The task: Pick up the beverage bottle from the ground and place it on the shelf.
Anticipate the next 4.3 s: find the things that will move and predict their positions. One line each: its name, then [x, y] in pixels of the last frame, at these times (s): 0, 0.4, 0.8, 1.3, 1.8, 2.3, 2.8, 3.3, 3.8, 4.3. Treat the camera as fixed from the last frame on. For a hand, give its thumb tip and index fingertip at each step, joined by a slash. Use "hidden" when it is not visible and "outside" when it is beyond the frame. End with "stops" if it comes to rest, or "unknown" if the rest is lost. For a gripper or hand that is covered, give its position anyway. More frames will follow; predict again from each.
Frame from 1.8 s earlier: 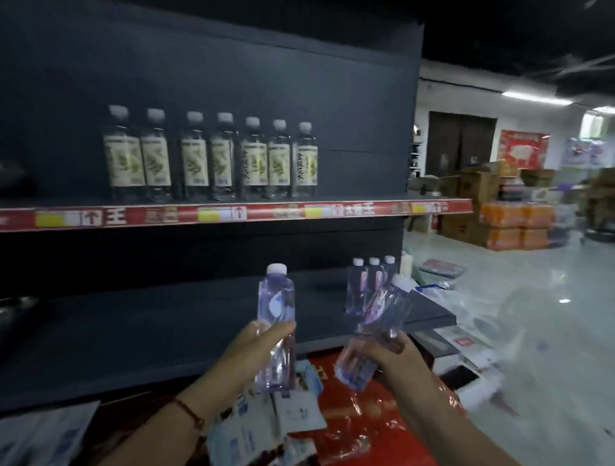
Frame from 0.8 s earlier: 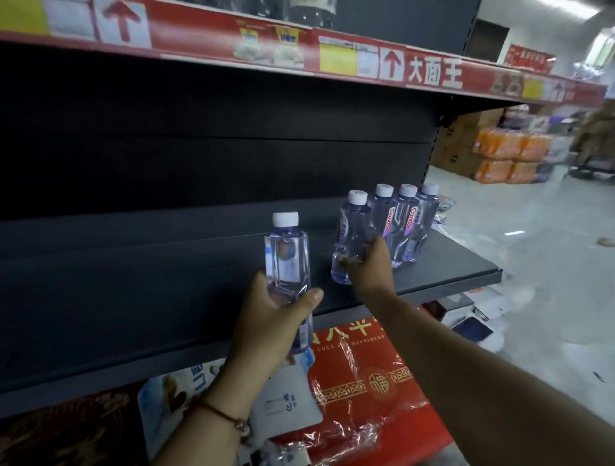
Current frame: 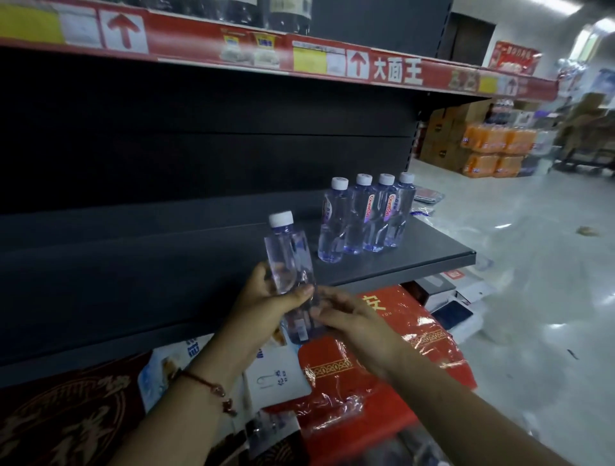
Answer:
clear purple Ganten water bottle: [292, 277] [292, 291] [282, 264] [306, 225] stops
left hand: [317, 291]/[297, 270] [311, 302]/[299, 269] [276, 290]/[258, 249] [276, 301]/[263, 258] [340, 332]/[327, 284] outside outside outside outside outside
right hand: [312, 313]/[304, 293] [289, 341]/[305, 306] [276, 305]/[286, 277] [290, 253]/[313, 239] [344, 318]/[360, 278] outside outside outside outside outside

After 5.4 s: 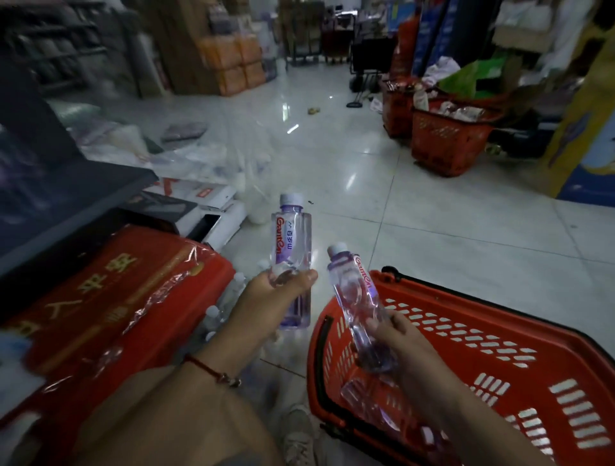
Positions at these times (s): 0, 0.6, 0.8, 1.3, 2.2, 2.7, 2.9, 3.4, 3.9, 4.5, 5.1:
clear purple Ganten water bottle: [359, 307] outside outside outside outside stops
clear purple Ganten water bottle: [292, 259] outside outside outside outside outside outside outside stops
left hand: [321, 271]/[304, 277] outside outside outside outside outside outside outside outside [292, 360]/[279, 298] [399, 388]/[390, 338]
right hand: [365, 320]/[360, 315] outside outside outside outside outside outside outside outside [307, 335]/[315, 289] [411, 425]/[410, 403]

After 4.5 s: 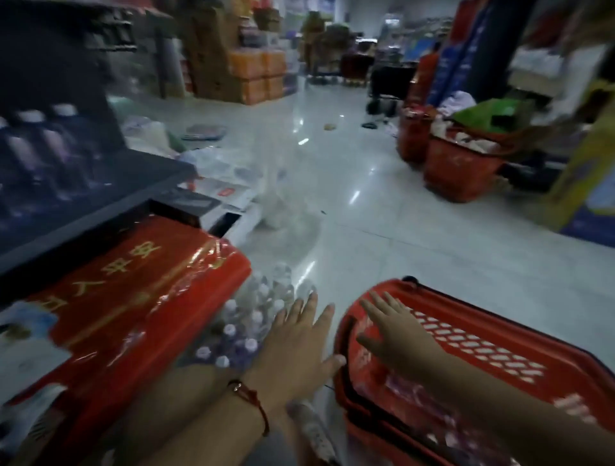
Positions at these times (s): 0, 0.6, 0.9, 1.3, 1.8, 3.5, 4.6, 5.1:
clear purple Ganten water bottle: hidden hidden hidden hidden hidden [271, 284] outside outside
clear purple Ganten water bottle: hidden hidden hidden [405, 398] [452, 344] [130, 292] hidden hidden
left hand: [346, 351]/[335, 294] [434, 395]/[424, 348] [409, 402]/[397, 361] [392, 395]/[396, 358] [440, 383]/[427, 357] [190, 272]/[218, 289] outside outside
right hand: [353, 332]/[360, 292] [436, 436]/[433, 416] [385, 426]/[391, 413] [402, 400]/[400, 420] [441, 403]/[437, 420] [263, 292]/[250, 277] outside outside

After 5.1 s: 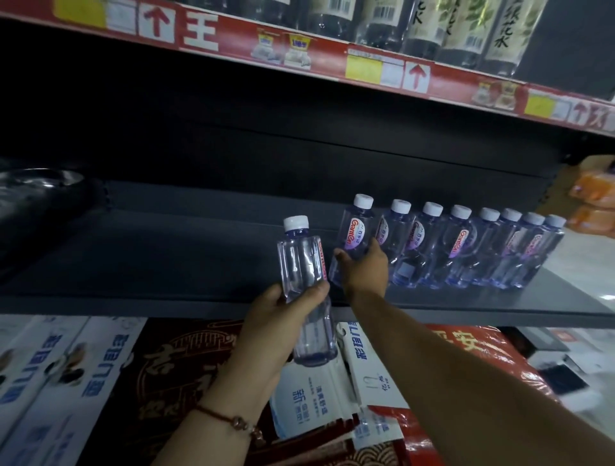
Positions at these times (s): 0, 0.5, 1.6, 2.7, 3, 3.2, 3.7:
clear purple Ganten water bottle: [307, 290] [318, 314] [321, 243] stops
left hand: [326, 284]/[323, 281] [345, 315]/[337, 306] [301, 336]/[281, 280] outside outside unknown
right hand: [333, 250]/[357, 243] [333, 351]/[325, 352] [300, 269]/[315, 263] outside outside unknown

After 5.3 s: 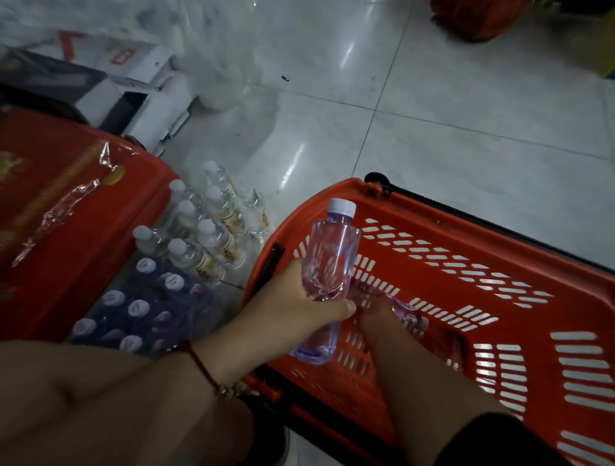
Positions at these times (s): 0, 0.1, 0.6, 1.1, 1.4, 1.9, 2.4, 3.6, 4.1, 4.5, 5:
clear purple Ganten water bottle: [389, 307] [378, 303] [341, 266] outside hidden hidden hidden hidden hidden hidden hidden
clear purple Ganten water bottle: [327, 281] [319, 279] [242, 252] outside hidden hidden hidden hidden hidden hidden hidden
left hand: [353, 304]/[338, 269] [348, 303]/[331, 268] [287, 283]/[264, 249] outside unknown
right hand: [355, 296]/[361, 290] [358, 290]/[359, 289] [335, 261]/[315, 264] outside unknown

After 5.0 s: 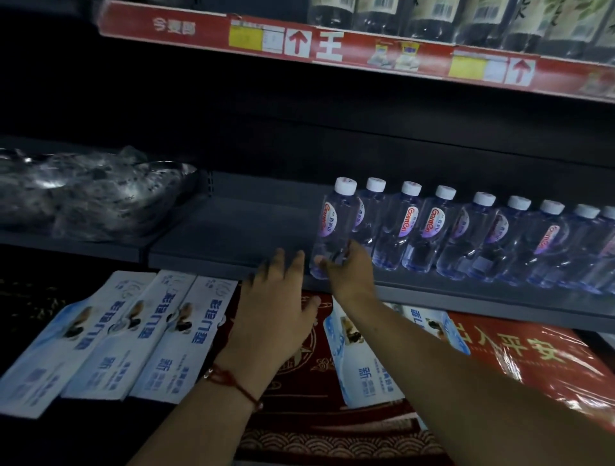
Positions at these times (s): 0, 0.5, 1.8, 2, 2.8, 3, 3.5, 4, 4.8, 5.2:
clear purple Ganten water bottle: [335, 228] [331, 218] [321, 225] stops
clear purple Ganten water bottle: hidden hidden hidden outside outside outside [553, 450] [470, 358] [326, 227] [321, 222]
clear purple Ganten water bottle: hidden hidden hidden hidden outside outside [481, 433] [383, 335] [281, 264] [275, 264]
left hand: [321, 289]/[298, 240] [311, 304]/[295, 256] outside outside outside/[487, 428] outside/[558, 455] [505, 331]/[471, 330] [415, 358]/[389, 309] [306, 280]/[277, 250] [301, 278]/[272, 252]
right hand: [313, 258]/[326, 247] [312, 245]/[333, 241] outside outside [550, 446]/[538, 435] [577, 419]/[550, 384] outside/[482, 445] [453, 400]/[415, 367] [308, 251]/[323, 241] [303, 242]/[319, 232]

